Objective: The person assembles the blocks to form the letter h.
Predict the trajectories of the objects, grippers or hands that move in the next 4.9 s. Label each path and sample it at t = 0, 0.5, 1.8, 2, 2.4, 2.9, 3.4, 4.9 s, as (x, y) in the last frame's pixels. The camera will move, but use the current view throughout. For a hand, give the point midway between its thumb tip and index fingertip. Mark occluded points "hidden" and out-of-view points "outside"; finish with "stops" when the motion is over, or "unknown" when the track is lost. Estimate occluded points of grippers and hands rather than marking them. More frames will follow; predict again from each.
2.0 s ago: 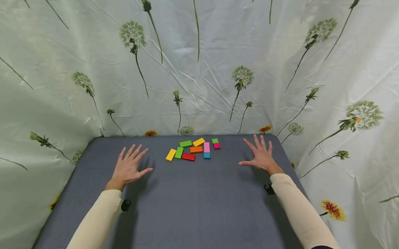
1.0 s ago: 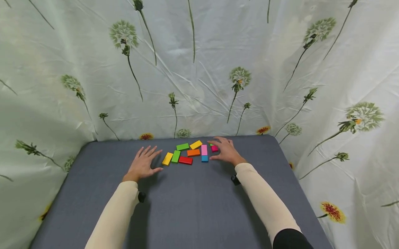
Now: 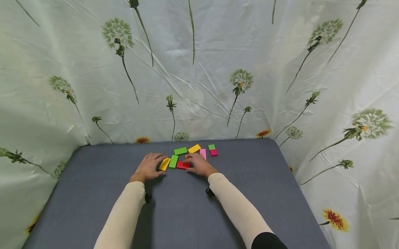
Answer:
yellow rectangular block: (165, 165) (164, 165) (163, 169) (161, 174) (155, 195) (160, 212) (160, 210) (160, 208)
left hand: (163, 166) (165, 167) (162, 171) (160, 176) (155, 198) (159, 215) (160, 212) (160, 210)

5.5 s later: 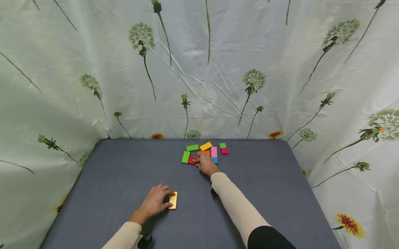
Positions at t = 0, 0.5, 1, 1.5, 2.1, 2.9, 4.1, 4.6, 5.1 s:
red rectangular block: (193, 161) (193, 161) (195, 166) (196, 167) (197, 167) (181, 176) (175, 184) stops
right hand: (193, 164) (192, 164) (188, 171) (193, 167) (194, 167) (179, 177) (172, 185) stops

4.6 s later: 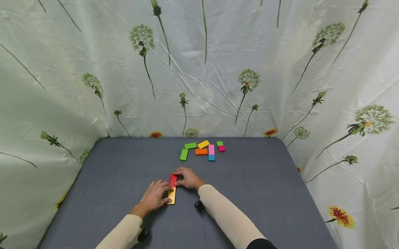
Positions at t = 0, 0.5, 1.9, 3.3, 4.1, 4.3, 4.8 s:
green rectangular block: (184, 155) (184, 155) (184, 155) (182, 160) (173, 165) stops
right hand: (171, 180) (171, 180) (183, 156) (179, 160) (171, 167) stops

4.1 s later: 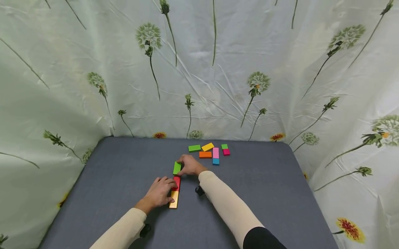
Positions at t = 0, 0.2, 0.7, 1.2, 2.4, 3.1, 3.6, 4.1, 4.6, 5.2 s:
orange rectangular block: (205, 154) (205, 154) (205, 154) (205, 154) hidden (202, 156) (202, 158) (203, 159) (203, 159) (189, 155)
right hand: (174, 169) (174, 170) (176, 170) (174, 170) (192, 157) (197, 157) (198, 160) (199, 160) (200, 160) (186, 156)

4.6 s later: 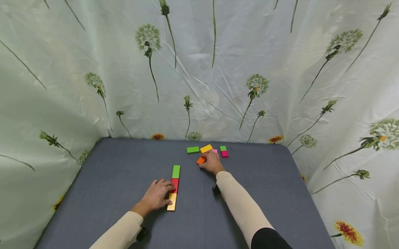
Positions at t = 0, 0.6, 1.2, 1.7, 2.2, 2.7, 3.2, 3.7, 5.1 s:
orange rectangular block: (201, 160) (187, 157) (179, 158) stops
green rectangular block: (193, 149) (193, 149) (193, 149) (193, 149) (193, 149) (193, 149) (193, 149) (190, 156) (206, 176)
right hand: (198, 161) (184, 157) (176, 159) (175, 160) (175, 160) (176, 156) (183, 154) (186, 159) (203, 177)

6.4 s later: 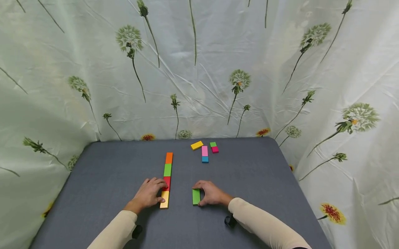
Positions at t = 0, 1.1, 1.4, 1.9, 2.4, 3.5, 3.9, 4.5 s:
yellow rectangular block: (197, 145) (197, 145) (197, 145) (197, 145) (195, 145) (191, 152) (193, 163) (193, 178)
right hand: (192, 199) (194, 196) (197, 176) (193, 150) (190, 148) (188, 153) (190, 164) (191, 178)

